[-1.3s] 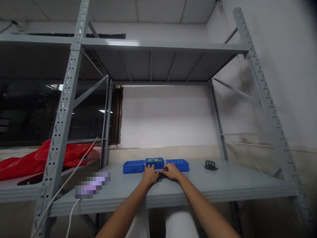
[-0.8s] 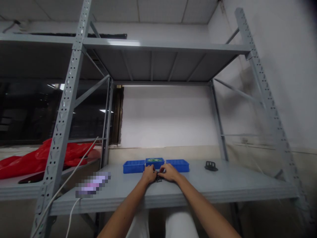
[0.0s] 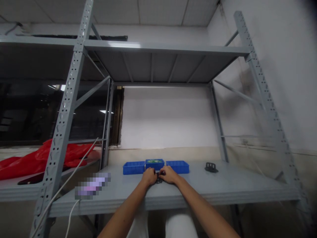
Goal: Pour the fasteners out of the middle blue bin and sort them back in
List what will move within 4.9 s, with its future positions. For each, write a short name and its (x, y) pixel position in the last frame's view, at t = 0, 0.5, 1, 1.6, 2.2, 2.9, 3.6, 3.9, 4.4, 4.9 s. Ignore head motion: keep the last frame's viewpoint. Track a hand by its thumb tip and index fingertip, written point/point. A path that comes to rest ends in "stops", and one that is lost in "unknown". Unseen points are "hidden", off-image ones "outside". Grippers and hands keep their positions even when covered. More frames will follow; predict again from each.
left hand: (155, 174)/(155, 174) (152, 173)/(153, 169) (153, 173)/(153, 173) (152, 173)/(152, 173) (157, 174)/(157, 175) (147, 171)/(147, 172) (150, 177)/(152, 178) (149, 177)/(154, 176) (149, 176)/(154, 174) (148, 174)/(150, 176)

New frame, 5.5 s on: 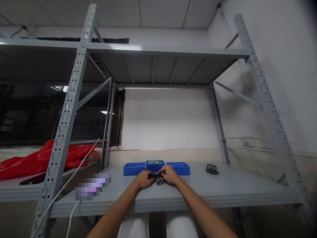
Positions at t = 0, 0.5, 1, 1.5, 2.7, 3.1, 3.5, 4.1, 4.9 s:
blue plastic bin: (134, 169) (134, 169) (134, 169) (134, 169) (134, 169) (133, 168) (143, 161) (159, 161) (161, 163)
pile of dark screws: (157, 179) (157, 179) (157, 178) (155, 177) (154, 177) (154, 176) (163, 177) stops
bunch of silver screws: hidden hidden hidden hidden hidden hidden (149, 159) (163, 161) (162, 166)
left hand: (153, 179)/(154, 176) (153, 178)/(156, 179) (150, 179)/(156, 180) (156, 181)/(155, 176) (135, 172)/(139, 166) (132, 173)/(138, 167) (144, 168)/(148, 161) (164, 167)/(160, 158) (164, 170)/(158, 163)
right hand: (163, 174)/(158, 173) (162, 174)/(157, 175) (163, 177)/(160, 181) (162, 177)/(159, 179) (162, 177)/(160, 179) (162, 175)/(160, 177) (158, 161)/(160, 158) (169, 154)/(171, 152) (164, 155)/(166, 150)

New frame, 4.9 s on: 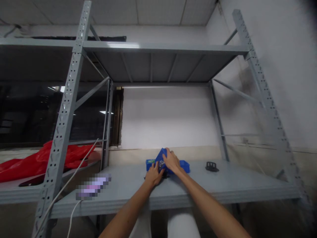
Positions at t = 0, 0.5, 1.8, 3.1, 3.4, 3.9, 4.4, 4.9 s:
blue plastic bin: (160, 161) (159, 160) (161, 159) (162, 156) (152, 158) (133, 170) stops
pile of dark screws: (164, 176) (164, 176) (164, 176) (164, 176) (164, 176) (164, 176) (154, 176) (157, 176)
bunch of silver screws: (161, 165) (160, 166) (161, 176) (157, 174) (157, 174) (157, 174) (153, 175) (157, 175)
left hand: (163, 168)/(158, 161) (163, 169)/(156, 159) (160, 169)/(157, 164) (150, 158)/(151, 159) (141, 157)/(141, 159) (126, 163)/(121, 163) (134, 165)/(130, 167) (136, 166)/(132, 167)
right hand: (164, 154)/(166, 149) (160, 155)/(161, 148) (160, 156)/(158, 149) (172, 153)/(174, 152) (164, 156)/(162, 153) (161, 164)/(160, 162) (154, 180)/(155, 173) (173, 168)/(169, 161)

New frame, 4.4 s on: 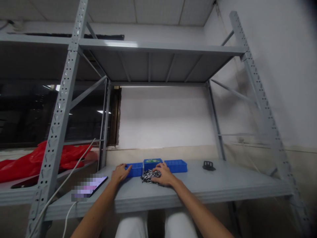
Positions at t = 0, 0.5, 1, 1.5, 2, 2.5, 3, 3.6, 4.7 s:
pile of dark screws: (151, 177) (155, 176) (155, 176) (155, 176) (155, 176) (157, 177) (159, 176) (158, 176) (155, 175)
bunch of silver screws: (151, 175) (155, 175) (155, 175) (155, 175) (155, 175) (157, 176) (159, 175) (158, 175) (155, 175)
left hand: (132, 165)/(128, 167) (133, 166)/(129, 168) (134, 166)/(130, 168) (134, 166)/(130, 167) (136, 166)/(132, 167) (154, 174)/(152, 166) (163, 184)/(160, 173) (162, 183)/(160, 174) (161, 181)/(155, 171)
right hand: (152, 181)/(152, 173) (170, 168)/(167, 161) (171, 168)/(166, 163) (172, 168)/(166, 164) (169, 170)/(165, 161) (164, 167)/(161, 158) (164, 169)/(158, 164) (161, 168)/(157, 161) (157, 173)/(155, 171)

